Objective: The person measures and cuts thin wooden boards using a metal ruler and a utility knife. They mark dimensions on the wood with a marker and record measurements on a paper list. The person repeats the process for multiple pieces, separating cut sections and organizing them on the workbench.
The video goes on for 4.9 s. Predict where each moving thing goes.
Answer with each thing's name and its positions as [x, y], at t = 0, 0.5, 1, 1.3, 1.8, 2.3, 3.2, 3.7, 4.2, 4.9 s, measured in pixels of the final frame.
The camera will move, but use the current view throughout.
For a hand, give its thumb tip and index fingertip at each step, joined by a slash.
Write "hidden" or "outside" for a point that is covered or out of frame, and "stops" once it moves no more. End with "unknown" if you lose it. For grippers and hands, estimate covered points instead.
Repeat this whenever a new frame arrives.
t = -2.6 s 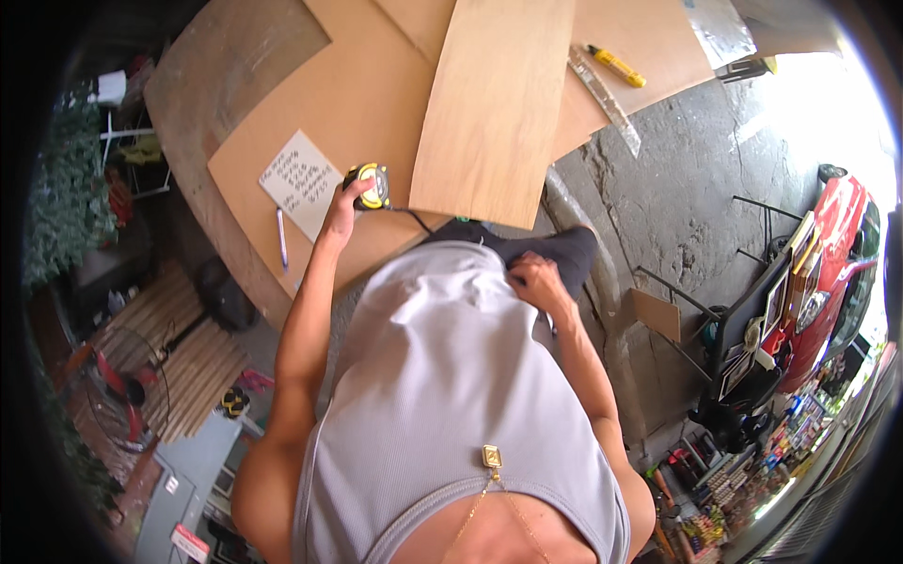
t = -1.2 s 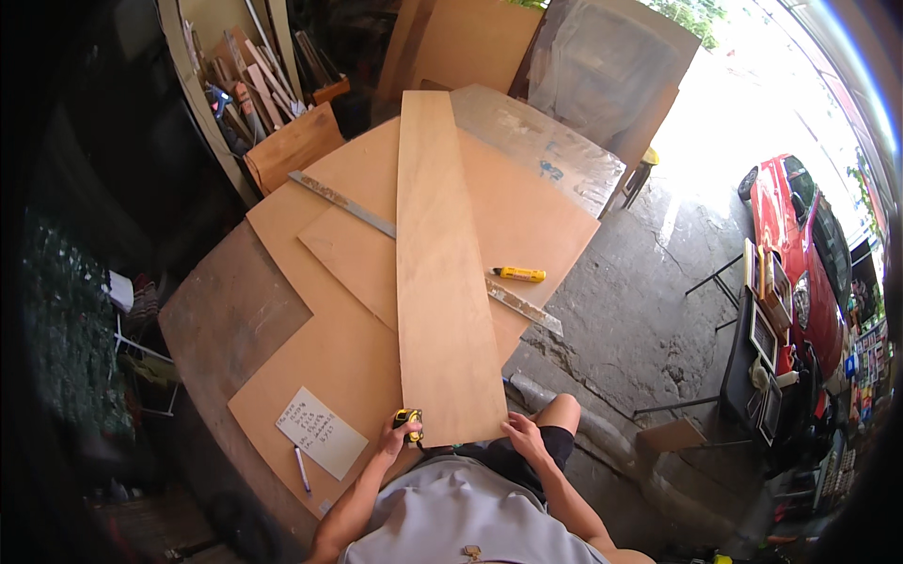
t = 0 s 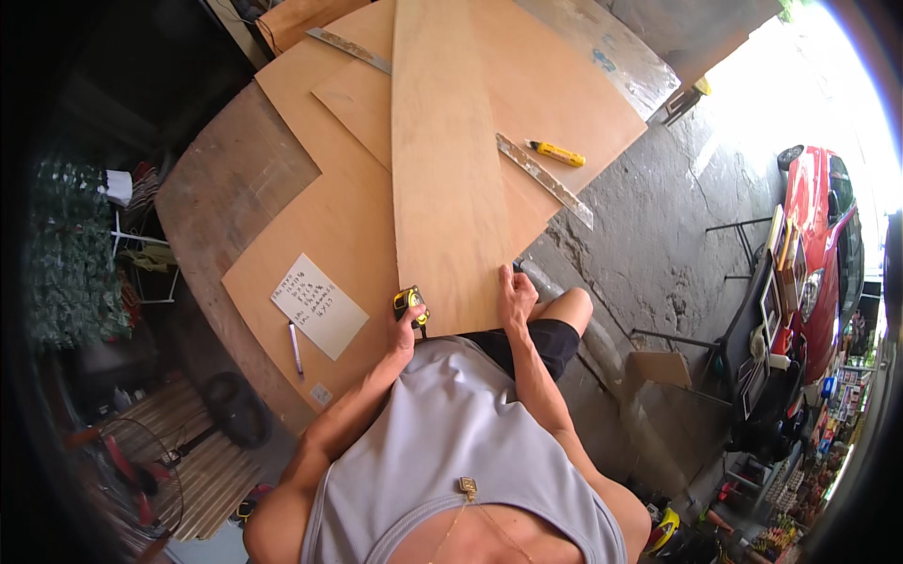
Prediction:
yellow and black tape measure: [411, 305] [396, 316] [444, 342] [426, 331] [399, 317] stops
long narrow plywood board: [446, 141] [439, 179] [427, 215] stops
left hand: [421, 305]/[413, 294] [412, 326]/[397, 300] [462, 360]/[445, 331] [438, 344]/[427, 322] [409, 325]/[397, 308] [411, 326]/[402, 305] stops
right hand: [503, 266]/[508, 284] [510, 293]/[520, 285] [459, 335]/[453, 329] [492, 315]/[490, 309] [518, 289]/[521, 282] stops

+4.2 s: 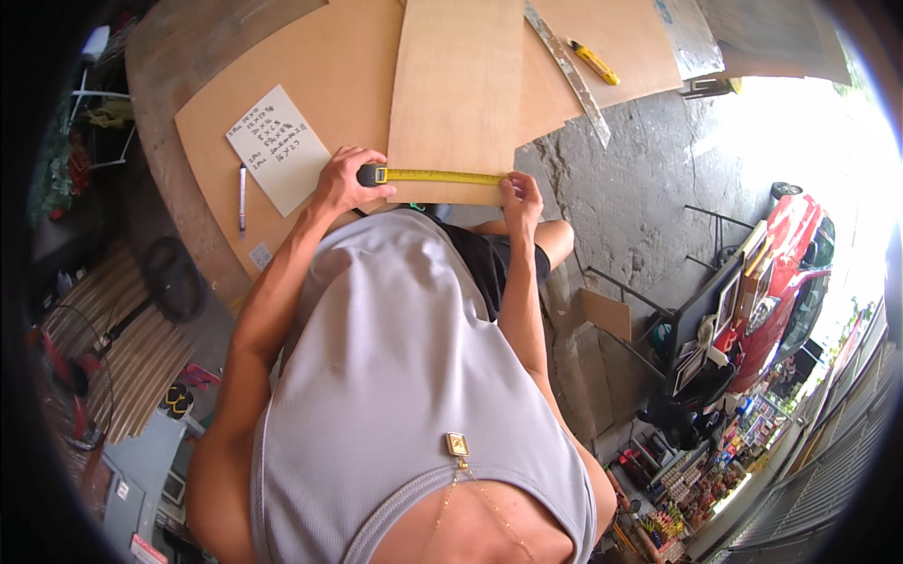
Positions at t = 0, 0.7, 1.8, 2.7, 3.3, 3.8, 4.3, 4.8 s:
yellow and black tape measure: [372, 175] [374, 176] [372, 177] [374, 175] [380, 174] [384, 173] [391, 184] [392, 179]
white marker pen: [241, 197] [241, 197] [241, 197] [241, 197] [241, 197] [259, 192] [328, 147] [519, 221]
left hand: [390, 190]/[379, 162] [392, 188]/[380, 164] [388, 187]/[378, 162] [391, 187]/[380, 164] [400, 177]/[388, 164] [401, 173]/[395, 165] [400, 179]/[393, 167] [399, 174]/[399, 173]
right hand: [504, 181]/[510, 175] [504, 180]/[510, 175] [502, 182]/[508, 175] [502, 181]/[510, 174] [295, 175]/[285, 162] [255, 228]/[251, 225] [327, 163]/[326, 147] [505, 208]/[504, 210]

